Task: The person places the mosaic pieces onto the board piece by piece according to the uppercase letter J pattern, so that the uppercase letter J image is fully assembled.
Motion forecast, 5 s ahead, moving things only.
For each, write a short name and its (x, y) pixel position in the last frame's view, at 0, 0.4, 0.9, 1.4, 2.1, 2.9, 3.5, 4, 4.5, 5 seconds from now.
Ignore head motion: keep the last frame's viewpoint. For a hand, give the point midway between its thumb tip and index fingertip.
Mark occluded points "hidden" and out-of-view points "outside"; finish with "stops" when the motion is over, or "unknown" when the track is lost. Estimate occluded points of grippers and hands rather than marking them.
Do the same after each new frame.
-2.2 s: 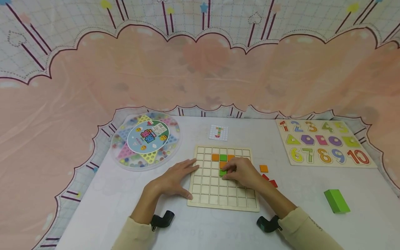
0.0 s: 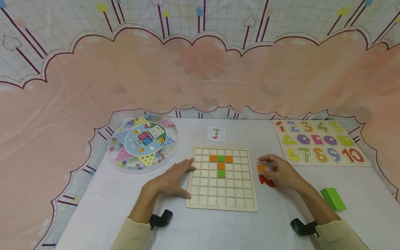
orange square tile: (261, 169) (261, 169) (261, 169) (261, 169) (254, 165) (225, 173) (220, 183) stops
right hand: (254, 166) (254, 167) (254, 169) (254, 169) (248, 166) (220, 175) (215, 186) stops

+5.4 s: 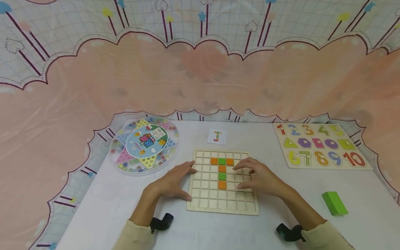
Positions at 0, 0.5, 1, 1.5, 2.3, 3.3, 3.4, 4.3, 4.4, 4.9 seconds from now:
red quarter-circle tile: (271, 187) (271, 187) (271, 187) (270, 186) (270, 178) (230, 188) (226, 190) (220, 193) stops
right hand: (231, 178) (260, 174) (264, 185) (264, 185) (265, 180) (223, 190) (219, 192) (215, 196) stops

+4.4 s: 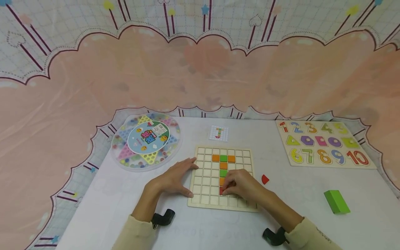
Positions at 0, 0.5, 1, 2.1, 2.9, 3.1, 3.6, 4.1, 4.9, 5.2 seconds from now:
red quarter-circle tile: (265, 179) (265, 179) (265, 179) (265, 179) (265, 180) (265, 180) (263, 174) (251, 173) (216, 186) (214, 191)
right hand: (217, 193) (217, 192) (222, 188) (260, 176) (257, 180) (256, 180) (256, 175) (242, 174) (210, 188) (207, 192)

